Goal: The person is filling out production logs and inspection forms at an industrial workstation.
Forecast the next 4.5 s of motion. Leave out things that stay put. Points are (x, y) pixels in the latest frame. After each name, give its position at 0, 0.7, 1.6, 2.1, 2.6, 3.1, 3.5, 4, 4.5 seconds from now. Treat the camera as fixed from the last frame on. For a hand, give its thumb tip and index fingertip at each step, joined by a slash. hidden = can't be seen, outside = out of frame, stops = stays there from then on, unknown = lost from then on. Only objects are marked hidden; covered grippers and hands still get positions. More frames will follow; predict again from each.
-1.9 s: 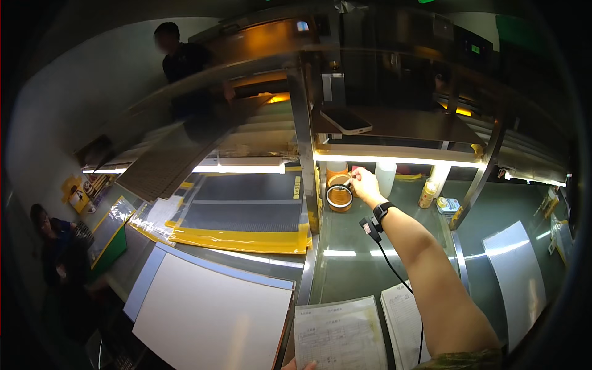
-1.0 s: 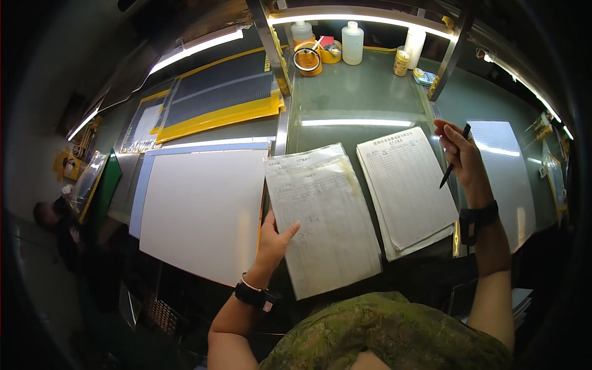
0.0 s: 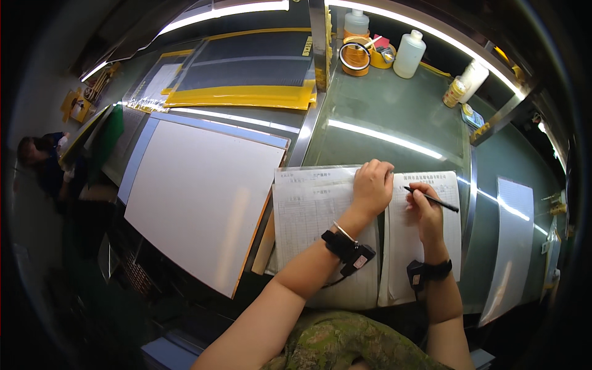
black pen: (431, 199) (443, 205) (425, 218) (420, 219) (420, 218) (423, 218) stops
left hand: (390, 173)/(390, 166) (398, 182)/(391, 178) (389, 196)/(387, 181) (389, 199)/(388, 181) unknown
right hand: (418, 190)/(412, 186) (421, 199)/(417, 199) (405, 210)/(405, 206) stops

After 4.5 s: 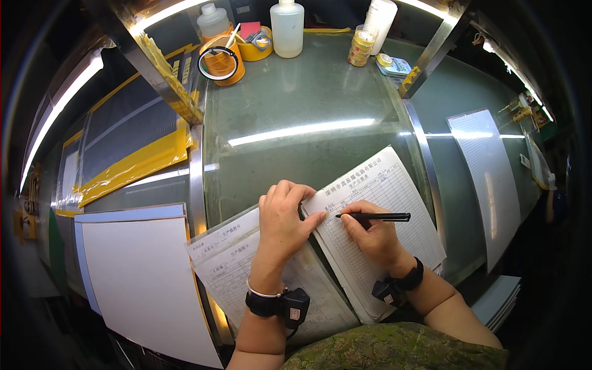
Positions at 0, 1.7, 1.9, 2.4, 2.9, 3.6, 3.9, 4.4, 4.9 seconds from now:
black pen: (374, 216) (398, 193) (394, 199) (390, 199) (388, 197) (391, 198) (388, 197) (415, 192) (407, 263)
left hand: (322, 214)/(311, 196) (307, 199)/(321, 188) (312, 203)/(326, 199) (318, 208)/(330, 204) (318, 209)/(333, 203) (312, 209)/(333, 202) (314, 209)/(333, 202) (309, 197)/(324, 180) (230, 331)/(226, 316)
right hand: (344, 221)/(344, 216) (368, 197)/(368, 196) (363, 205)/(363, 202) (363, 205)/(362, 200) (360, 204)/(359, 200) (362, 203)/(361, 201) (362, 202)/(361, 200) (386, 190)/(380, 187) (389, 271)/(376, 268)

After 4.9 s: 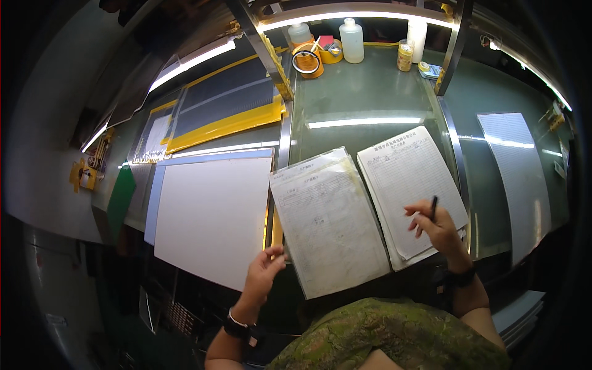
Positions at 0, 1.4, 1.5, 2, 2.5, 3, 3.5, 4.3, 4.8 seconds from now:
black pen: (433, 212) (428, 212) (447, 204) (460, 186) (446, 175) (430, 163) (428, 157) (429, 161) (410, 178)
form in yellowed plastic sleeve: (327, 220) (278, 210) (246, 214) (239, 226) stops
left hand: (281, 256)/(281, 246) (248, 244)/(245, 240) (222, 245)/(220, 243) (226, 219)/(222, 211) (359, 187)/(346, 165) (375, 158)/(370, 145) (379, 157)/(375, 150) (348, 141)/(348, 132) (372, 157)/(370, 153)
right hand: (418, 216)/(408, 213) (415, 214)/(409, 209) (430, 206)/(423, 202) (449, 175)/(436, 178) (439, 166)/(423, 170) (411, 160)/(405, 157) (410, 157)/(406, 160) (411, 159)/(406, 161) (387, 180)/(387, 176)

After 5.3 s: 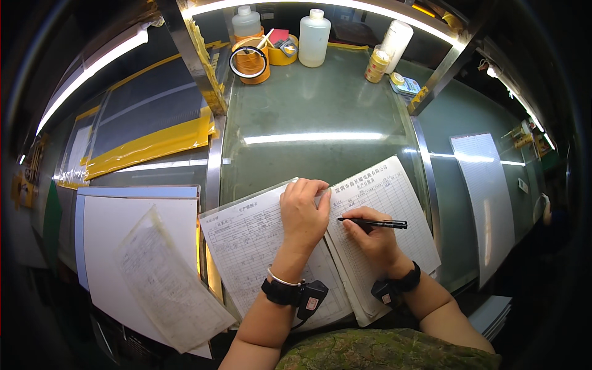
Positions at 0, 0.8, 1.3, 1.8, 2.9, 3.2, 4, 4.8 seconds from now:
black pen: (373, 222) (373, 221) (374, 219) (377, 218) (377, 217) (376, 217) (377, 217) (408, 202)
right hand: (346, 225)/(345, 217) (347, 224)/(345, 217) (348, 222)/(346, 216) (348, 222)/(347, 217) (349, 221)/(348, 215) (349, 221)/(348, 215) (349, 220)/(349, 215) (379, 206)/(376, 204)

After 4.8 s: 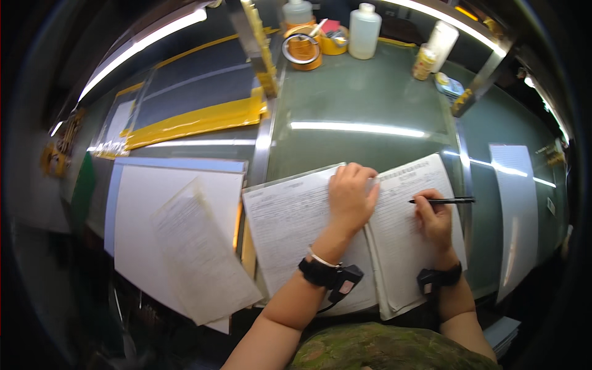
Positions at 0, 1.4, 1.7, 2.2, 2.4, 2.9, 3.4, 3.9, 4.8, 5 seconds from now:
black pen: (442, 201) (428, 203) (428, 203) (457, 205) (486, 227) (385, 260) (399, 251) (445, 261) (448, 241) (450, 240)
form in clear plastic sleeve: (310, 240) (310, 240) (310, 240) (310, 240) (310, 240) (309, 236) (290, 248) (381, 245) (412, 230) (412, 232)
right hand: (414, 201)/(412, 199) (404, 203)/(404, 199) (404, 201)/(403, 199) (434, 199)/(430, 195) (476, 211)/(461, 211) (373, 270)/(364, 257) (380, 259)/(369, 250) (423, 265)/(425, 268) (433, 244)/(433, 249) (437, 243)/(439, 247)

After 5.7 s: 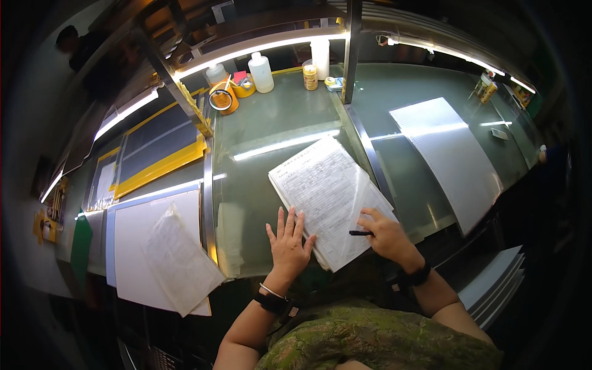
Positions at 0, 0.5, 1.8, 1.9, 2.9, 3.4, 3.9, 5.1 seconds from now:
black pen: (365, 233) (328, 260) (361, 222) stops
left hand: (314, 237)/(301, 215) (273, 231)/(268, 214) (330, 254)/(331, 235) stops
right hand: (366, 233)/(357, 220) (337, 250)/(309, 235) (336, 225)/(337, 221) stops

